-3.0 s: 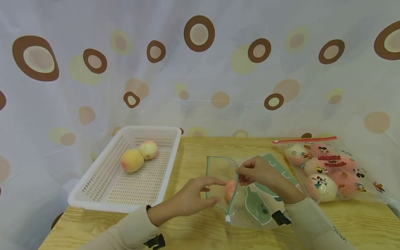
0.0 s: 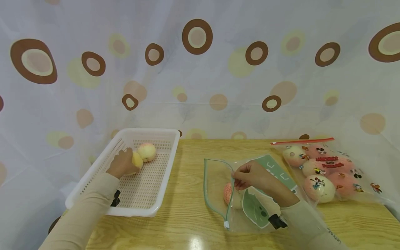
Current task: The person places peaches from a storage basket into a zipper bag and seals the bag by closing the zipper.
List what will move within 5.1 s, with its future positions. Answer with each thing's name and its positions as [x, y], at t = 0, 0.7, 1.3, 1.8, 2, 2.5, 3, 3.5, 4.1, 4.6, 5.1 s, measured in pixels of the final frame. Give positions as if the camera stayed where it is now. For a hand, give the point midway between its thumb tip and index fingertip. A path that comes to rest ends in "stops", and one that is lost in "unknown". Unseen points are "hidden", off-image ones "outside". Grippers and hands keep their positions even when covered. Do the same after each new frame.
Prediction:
large yellow peach: [132, 162] [134, 150] [153, 154] [176, 166] [184, 171] [201, 182] [210, 190] [218, 194] [224, 196] [236, 203] [240, 205]
left hand: [142, 161] [142, 149] [160, 152] [183, 164] [191, 170] [207, 180] [216, 185] [226, 189] [226, 190] [232, 193] [233, 195]

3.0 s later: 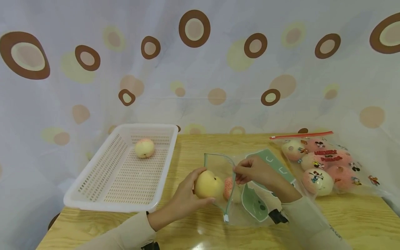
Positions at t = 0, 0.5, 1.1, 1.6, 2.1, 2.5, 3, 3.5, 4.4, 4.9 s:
large yellow peach: [209, 185] [217, 189] [223, 192] [235, 198] [239, 200] stops
left hand: [215, 181] [225, 185] [225, 186] [231, 189] [232, 190] [229, 188] [213, 167] [180, 137] [157, 146] [155, 146]

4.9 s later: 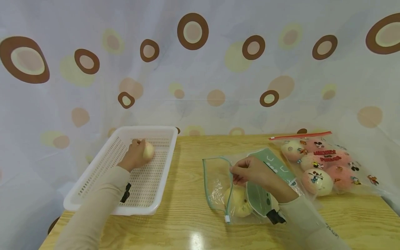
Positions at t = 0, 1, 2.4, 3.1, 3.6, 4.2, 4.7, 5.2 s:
pale peach with pink blush: [146, 151] [146, 155] [180, 154] [212, 184] [216, 183] [225, 181] [221, 184] [222, 185]
left hand: [155, 148] [153, 153] [185, 154] [216, 181] [220, 179] [222, 178] [217, 171] [207, 157]

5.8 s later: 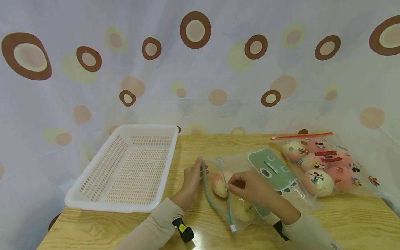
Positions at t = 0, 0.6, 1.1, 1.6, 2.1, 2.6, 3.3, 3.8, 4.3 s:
pink and cream peach: hidden [249, 183] [249, 183] [260, 174] [270, 172] [263, 172] stops
large yellow peach: [242, 206] [242, 206] [242, 206] [260, 189] [281, 191] [271, 189] [264, 196] stops
pale peach with pink blush: [223, 184] [223, 184] [223, 184] [242, 173] [256, 166] [246, 175] [242, 177] stops
green dinosaur zipper bag: [258, 185] [257, 185] [259, 185] [265, 176] [272, 173] [264, 177] [258, 184] stops
left hand: [209, 160] [209, 163] [211, 163] [227, 148] [238, 141] [220, 147] [206, 159] [221, 174] [235, 212]
right hand: [231, 187] [232, 224] [235, 217] [265, 197] [294, 180] [262, 208] [236, 227] [238, 218] [240, 217]

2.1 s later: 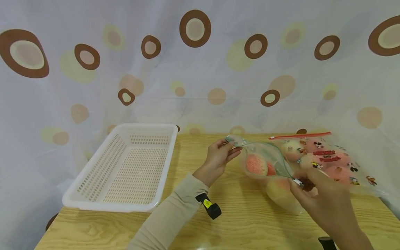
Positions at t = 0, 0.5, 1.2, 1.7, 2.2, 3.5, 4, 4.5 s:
pink and cream peach: [269, 172] [263, 171] stops
large yellow peach: [281, 191] [271, 189] [264, 195] stops
pale peach with pink blush: [256, 165] [246, 174] [242, 177] stops
green dinosaur zipper bag: [271, 173] [264, 176] [258, 183] stops
left hand: [237, 140] [219, 146] [205, 158] [220, 173] [234, 212] [226, 187] [212, 170] [208, 157]
right hand: [294, 180] [261, 208] [236, 226] [238, 218] [240, 217] [241, 212] [239, 218] [239, 220]

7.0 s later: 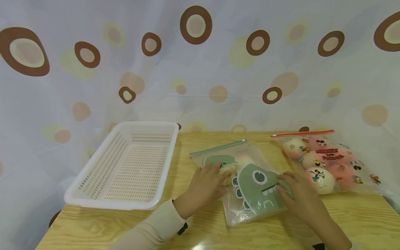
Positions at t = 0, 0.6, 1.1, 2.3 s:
large yellow peach: [229, 173] [226, 173] [227, 172] [239, 159]
pale peach with pink blush: [246, 165] [250, 168] [252, 170] [261, 156]
green dinosaur zipper bag: [242, 181] [246, 185] [245, 186] [257, 167]
left hand: [231, 179] [224, 173] [265, 219] [289, 215]
right hand: [275, 183] [284, 215] [283, 165] unknown

